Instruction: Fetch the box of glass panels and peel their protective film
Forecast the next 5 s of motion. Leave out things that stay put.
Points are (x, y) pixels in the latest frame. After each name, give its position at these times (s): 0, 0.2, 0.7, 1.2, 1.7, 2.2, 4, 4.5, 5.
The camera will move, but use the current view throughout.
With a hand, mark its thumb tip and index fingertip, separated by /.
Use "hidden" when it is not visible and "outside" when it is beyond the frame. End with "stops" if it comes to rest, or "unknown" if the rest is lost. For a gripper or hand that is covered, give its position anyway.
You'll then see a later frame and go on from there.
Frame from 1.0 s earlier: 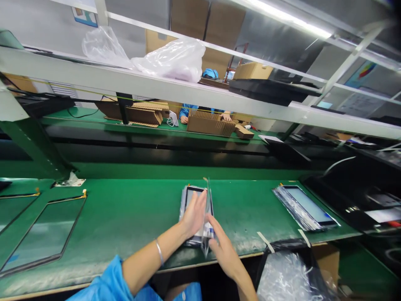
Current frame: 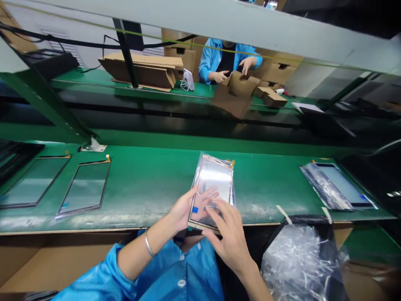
black-bordered glass touch panel: (212, 195) (207, 190) (200, 187) (203, 186) (216, 213) (211, 211) (196, 224) (197, 199) (208, 223)
clear protective film: hidden hidden (200, 187) (203, 186) (299, 190) (224, 205) (235, 227) outside hidden
left hand: (199, 185)/(210, 180) (196, 181)/(207, 177) (189, 179)/(193, 172) (190, 176)/(194, 172) (204, 209)/(205, 200) (199, 205)/(197, 201) (214, 221)/(201, 220) (194, 192)/(197, 185) (207, 212)/(204, 197)
right hand: (207, 224)/(209, 205) (203, 225)/(198, 209) (202, 222)/(192, 211) (203, 212)/(195, 209) (330, 184)/(331, 189) (263, 183)/(248, 188) (270, 230)/(260, 231) outside (295, 231)/(289, 240)

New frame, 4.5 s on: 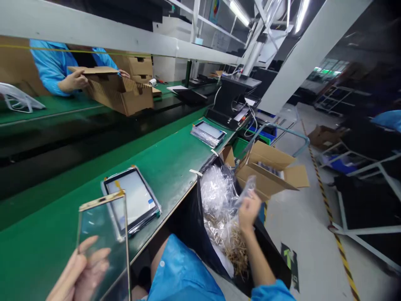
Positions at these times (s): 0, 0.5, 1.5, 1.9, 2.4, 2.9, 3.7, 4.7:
black-bordered glass touch panel: (103, 251) (118, 270) outside outside outside outside outside (71, 259)
left hand: (90, 250)/(95, 234) (105, 264)/(114, 238) outside/(109, 291) outside/(107, 296) outside outside/(111, 293) outside/(113, 293) (59, 271)/(72, 239)
right hand: (245, 196)/(245, 201) (199, 188)/(202, 195) (103, 251)/(99, 254) (99, 259)/(102, 264) (138, 246)/(139, 256) (108, 254)/(102, 258) (113, 255)/(117, 261) unknown

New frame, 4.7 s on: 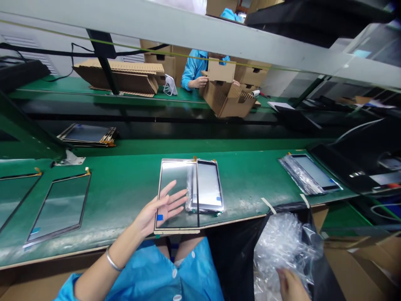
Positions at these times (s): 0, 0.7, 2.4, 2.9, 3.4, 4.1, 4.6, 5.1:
black-bordered glass touch panel: (179, 195) (183, 195) (163, 187) outside outside stops
stack of glass panels with tan edges: (88, 135) (88, 135) (88, 135) (88, 135) (88, 135) (147, 131) (155, 131) (158, 129)
left hand: (172, 196)/(174, 182) (172, 201)/(178, 185) (150, 194)/(148, 177) outside (74, 165)/(78, 163) (137, 133)/(134, 137) (143, 133)/(142, 138) (145, 131)/(147, 136)

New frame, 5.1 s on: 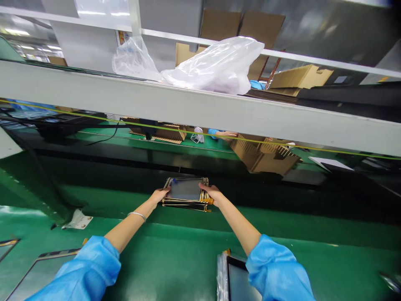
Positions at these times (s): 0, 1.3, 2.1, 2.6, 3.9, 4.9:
stack of glass panels with tan edges: (186, 191) outside (164, 296) stops
black-bordered glass touch panel: hidden (204, 205) (221, 201) outside hidden hidden

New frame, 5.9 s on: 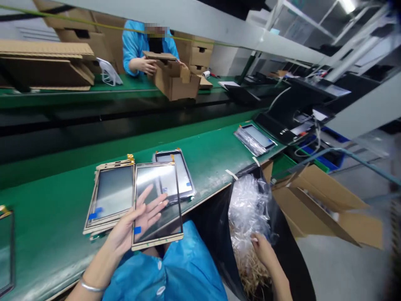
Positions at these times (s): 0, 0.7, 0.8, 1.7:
black-bordered glass touch panel: (157, 204) (139, 207) (138, 207) (134, 203)
left hand: (147, 203)/(152, 187) (122, 218)/(127, 193) (123, 218)/(128, 193) (122, 216)/(118, 194)

